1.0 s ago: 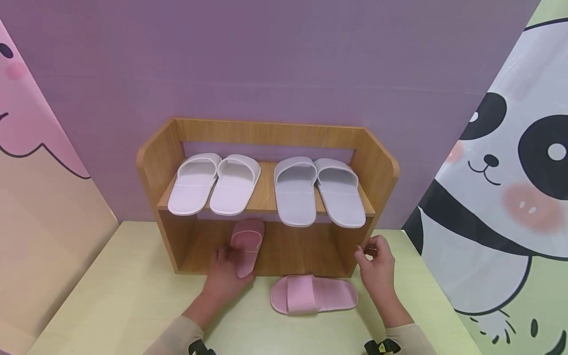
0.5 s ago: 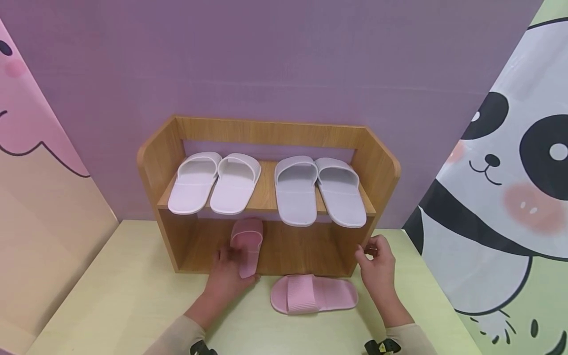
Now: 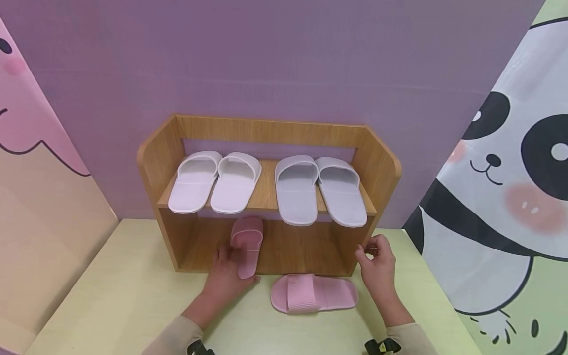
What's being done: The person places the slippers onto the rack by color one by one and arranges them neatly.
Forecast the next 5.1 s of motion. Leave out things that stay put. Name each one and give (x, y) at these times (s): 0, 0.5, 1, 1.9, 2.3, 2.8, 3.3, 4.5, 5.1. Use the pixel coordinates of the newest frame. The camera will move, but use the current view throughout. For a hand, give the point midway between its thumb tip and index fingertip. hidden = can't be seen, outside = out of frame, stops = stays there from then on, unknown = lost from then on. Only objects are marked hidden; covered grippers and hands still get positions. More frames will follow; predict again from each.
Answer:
left hand: (261, 258) (251, 261) (209, 254) (186, 239) stops
right hand: (369, 242) (369, 243) (369, 242) (369, 242) (369, 242) (370, 255) (338, 283) (340, 296) (341, 298)

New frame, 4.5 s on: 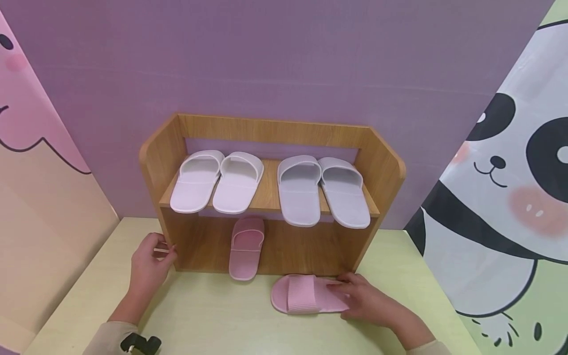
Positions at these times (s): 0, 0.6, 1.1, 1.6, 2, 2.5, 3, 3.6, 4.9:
pink slipper: (315, 295) (313, 296) (310, 292) (310, 274) (306, 263) (303, 250) (295, 245) (288, 243) (280, 247)
right hand: (342, 297) (342, 300) (340, 299) (338, 285) (333, 275) (325, 262) (315, 255) (303, 250) (290, 257)

